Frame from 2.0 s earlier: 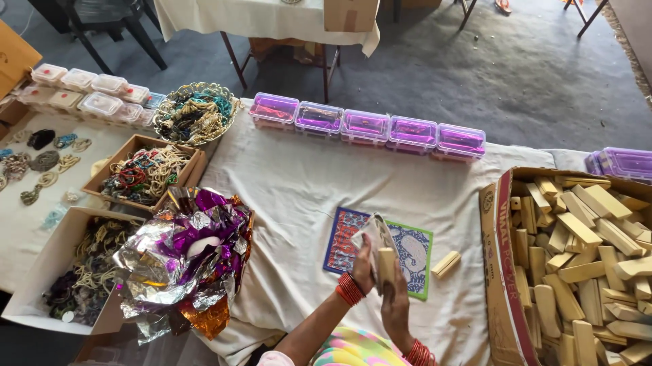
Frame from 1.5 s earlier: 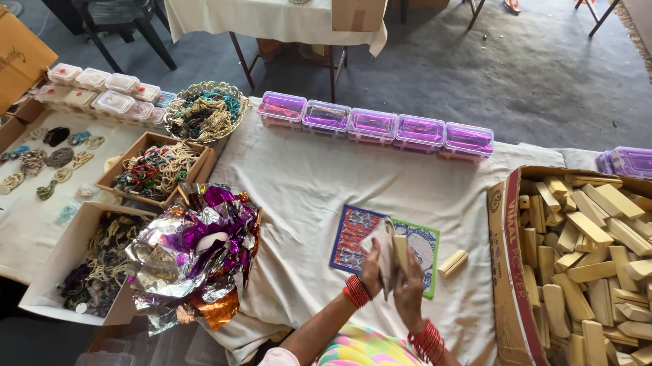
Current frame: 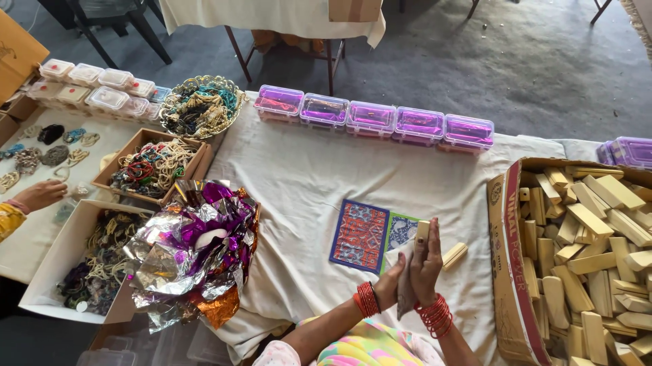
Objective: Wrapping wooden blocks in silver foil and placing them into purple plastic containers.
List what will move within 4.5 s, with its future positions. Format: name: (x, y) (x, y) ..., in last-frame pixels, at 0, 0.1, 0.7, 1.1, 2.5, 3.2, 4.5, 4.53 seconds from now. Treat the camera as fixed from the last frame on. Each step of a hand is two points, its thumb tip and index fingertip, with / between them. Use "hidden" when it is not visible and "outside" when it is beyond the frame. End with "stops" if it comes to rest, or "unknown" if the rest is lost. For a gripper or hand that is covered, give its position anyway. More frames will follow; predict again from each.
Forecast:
pale wooden block: (422, 238) (419, 241) (423, 242) (409, 251) (419, 245) (433, 244) (337, 287) (334, 288)
folded whitish sandpaper sheet: (402, 272) (400, 267) (400, 272) (393, 267) (397, 273) (392, 284) (400, 278) (399, 275)
left hand: (400, 252)/(422, 253) (397, 248)/(419, 248) (397, 248)/(421, 255) (391, 245)/(414, 250) (394, 250)/(417, 254) (380, 255)/(406, 264) (362, 269)/(380, 259) (362, 266)/(380, 256)
right hand: (419, 242)/(432, 222) (418, 245)/(430, 226) (421, 246)/(435, 227) (406, 260)/(417, 239) (417, 251)/(429, 231) (427, 243)/(439, 230) (348, 270)/(335, 269) (343, 271)/(325, 273)

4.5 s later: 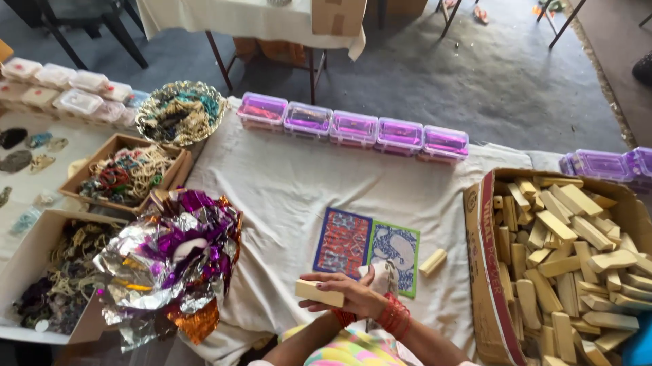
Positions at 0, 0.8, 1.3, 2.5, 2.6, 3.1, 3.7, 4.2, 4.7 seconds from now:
pale wooden block: (320, 293) (350, 244) (380, 254) (379, 258) (378, 256) (380, 257) (378, 263) (393, 250) (399, 246)
folded whitish sandpaper sheet: (382, 280) (371, 292) (370, 241) (367, 247) (365, 244) (367, 237) (363, 244) (366, 270) (376, 281)
left hand: (346, 271)/(364, 261) (360, 257)/(383, 261) (361, 229)/(385, 231) (358, 232)/(381, 237) (359, 233)/(381, 237) (360, 226)/(383, 229) (355, 234)/(376, 236) (360, 249)/(380, 253) (370, 263)/(387, 261)
right hand: (329, 276)/(311, 278) (352, 251)/(349, 230) (381, 260)/(389, 238) (379, 270)/(382, 250) (381, 270)/(383, 250) (383, 269)/(392, 250) (376, 278)/(389, 256) (388, 267)/(399, 246) (399, 260)/(408, 240)

